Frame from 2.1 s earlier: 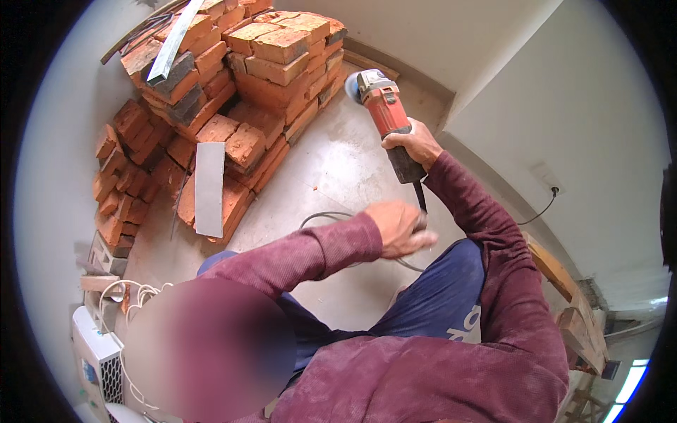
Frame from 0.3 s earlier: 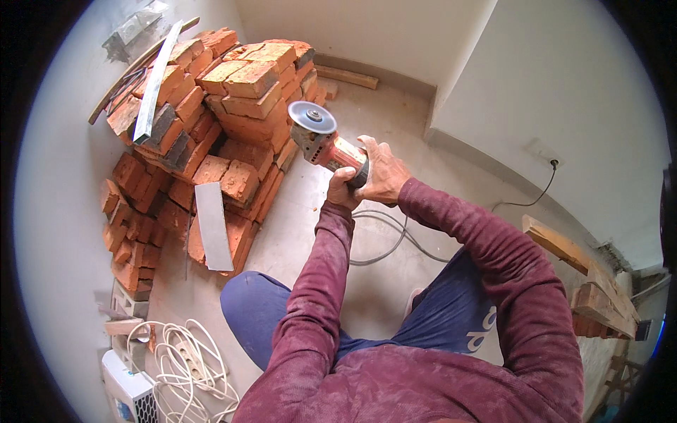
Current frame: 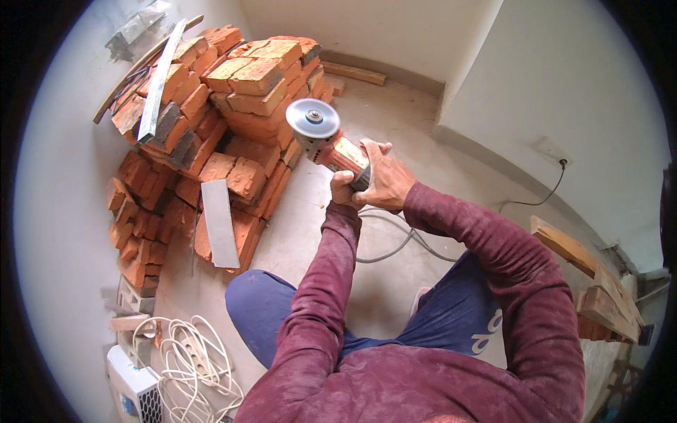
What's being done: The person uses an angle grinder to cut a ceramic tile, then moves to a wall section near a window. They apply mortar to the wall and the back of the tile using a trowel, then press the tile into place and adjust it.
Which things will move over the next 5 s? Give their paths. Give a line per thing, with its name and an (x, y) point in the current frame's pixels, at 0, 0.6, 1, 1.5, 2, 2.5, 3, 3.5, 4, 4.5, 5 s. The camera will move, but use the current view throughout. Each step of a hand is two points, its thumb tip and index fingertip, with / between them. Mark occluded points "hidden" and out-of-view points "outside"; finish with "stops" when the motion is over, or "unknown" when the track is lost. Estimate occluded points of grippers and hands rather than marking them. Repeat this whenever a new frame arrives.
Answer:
red and black angle grinder: (338, 154) (334, 155) (332, 158) (334, 156) (333, 157) (333, 155) (333, 155) (332, 156) (338, 150) (326, 181) (330, 175)
left hand: (351, 173)/(375, 144) (339, 175)/(365, 145) (343, 178)/(365, 146) (346, 178)/(366, 144) (346, 179)/(365, 147) (345, 177)/(366, 146) (346, 177)/(365, 145) (346, 177)/(363, 146) (306, 178)/(341, 133) (278, 171)/(313, 144) (266, 171)/(322, 141)
right hand: (361, 194)/(367, 147) (366, 189)/(363, 148) (366, 190)/(361, 148) (367, 192)/(363, 147) (368, 193)/(362, 148) (366, 192)/(362, 149) (366, 192)/(361, 148) (365, 193)/(361, 152) (365, 190)/(364, 139) (360, 203)/(346, 157) (354, 209)/(353, 157)

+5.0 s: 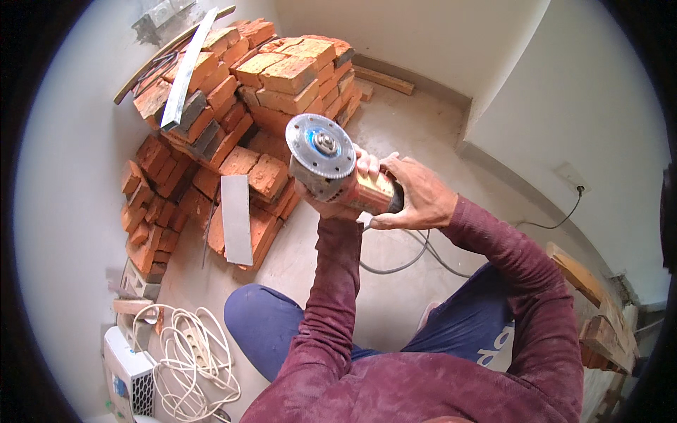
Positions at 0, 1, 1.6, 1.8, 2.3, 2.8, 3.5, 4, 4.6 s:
red and black angle grinder: (358, 186) (403, 222) (410, 203) (406, 202) (408, 212) (421, 215) (419, 214) (415, 211) (395, 200)
left hand: (292, 175)/(352, 150) (331, 193)/(375, 158) (356, 171)/(401, 153) (339, 173)/(394, 148) (351, 176)/(394, 149) (359, 176)/(400, 154) (386, 175)/(419, 160) (372, 171)/(412, 157) (338, 163)/(372, 137)
right hand: (378, 222)/(381, 169) (397, 213)/(368, 141) (435, 166)/(421, 96) (434, 172)/(421, 104) (405, 184)/(398, 114) (439, 202)/(408, 115) (445, 175)/(417, 110) (445, 154)/(418, 111) (401, 233)/(386, 155)

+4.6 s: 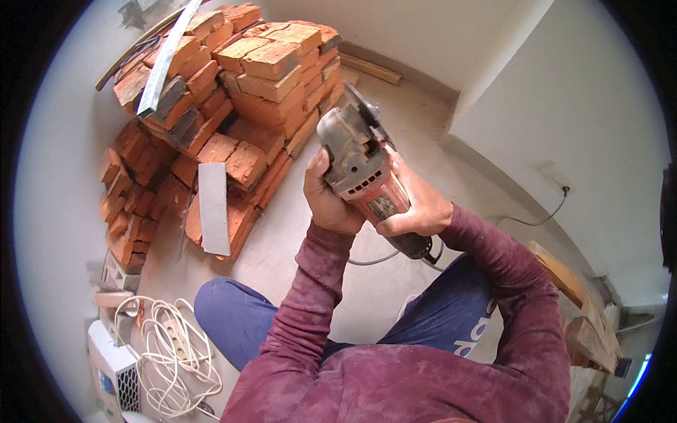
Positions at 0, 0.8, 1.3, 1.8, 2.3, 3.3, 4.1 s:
red and black angle grinder: (376, 192) (312, 321) (290, 331) (267, 341) (244, 360) (238, 361) (236, 361)
left hand: (317, 151)/(354, 125) (254, 308)/(293, 261) unknown
right hand: (381, 227)/(368, 145) (331, 314)/(272, 213) (283, 333)/(237, 250) (255, 311)/(247, 287) (237, 349)/(209, 318) (240, 376)/(183, 319) (244, 377)/(185, 319)

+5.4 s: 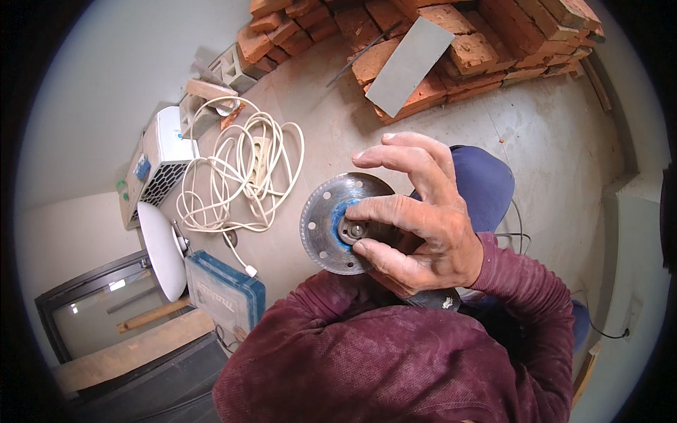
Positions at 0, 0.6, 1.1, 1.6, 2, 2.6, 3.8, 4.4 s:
red and black angle grinder: (376, 259) (374, 264) (372, 275) (405, 270) (405, 272) (399, 272) (394, 272) (407, 272)
right hand: (375, 244)/(366, 215) (386, 252)/(371, 218) (383, 261)/(397, 239) (426, 241)/(425, 208) (426, 246)/(421, 210) (401, 258)/(403, 205) (397, 296)/(364, 196) (447, 276)/(399, 183)

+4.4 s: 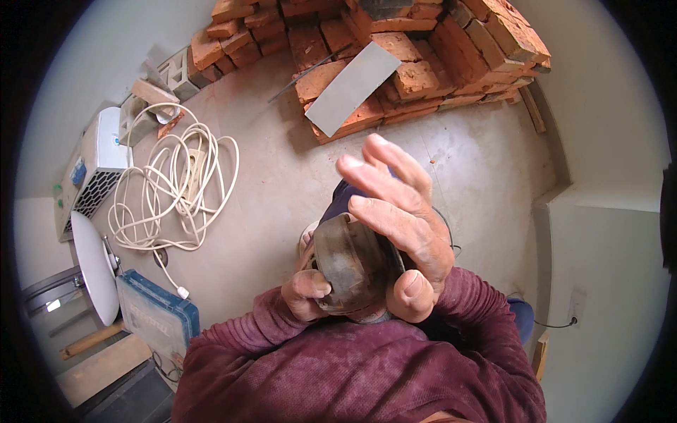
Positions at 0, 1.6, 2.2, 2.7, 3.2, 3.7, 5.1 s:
red and black angle grinder: (360, 281) (328, 277) (325, 266) (334, 282) (457, 134) (457, 172) (479, 188)
gray rectangular ceramic tile: (351, 88) (351, 88) (351, 88) (351, 88) (351, 88) (370, 76) (542, 179)
left hand: (319, 282)/(360, 230) (271, 261)/(327, 248) (261, 232)/(317, 248) (256, 242)/(309, 256) (424, 85)/(437, 58) (361, 110)/(339, 64) (486, 211)/(491, 154)
right hand: (405, 279)/(358, 196) (311, 269)/(323, 235) (296, 238)/(310, 212) (276, 207)/(282, 222) (415, 217)/(428, 117) (438, 190)/(456, 182) (451, 231)/(452, 227)

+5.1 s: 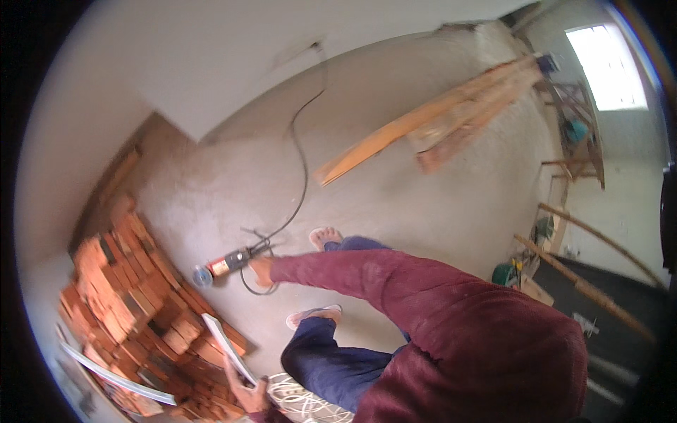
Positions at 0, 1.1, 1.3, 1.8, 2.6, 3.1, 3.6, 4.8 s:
gray rectangular ceramic tile: (230, 350) (634, 175) (627, 166) (604, 134) (600, 111) (593, 89) (588, 70) (554, 5)
left hand: (265, 383)/(233, 357) (658, 178)/(639, 180) (646, 168)/(635, 165) (617, 125)/(608, 122) (607, 109)/(602, 104) (599, 86)/(594, 80) (590, 67)/(586, 64) (557, 7)/(553, 4)
right hand: (260, 283)/(256, 271) (643, 230)/(635, 221) (640, 213)/(636, 205) (579, 191)/(572, 190) (573, 167)/(571, 166) (601, 99)/(597, 101) (589, 83)/(587, 82) (544, 51)/(543, 53)

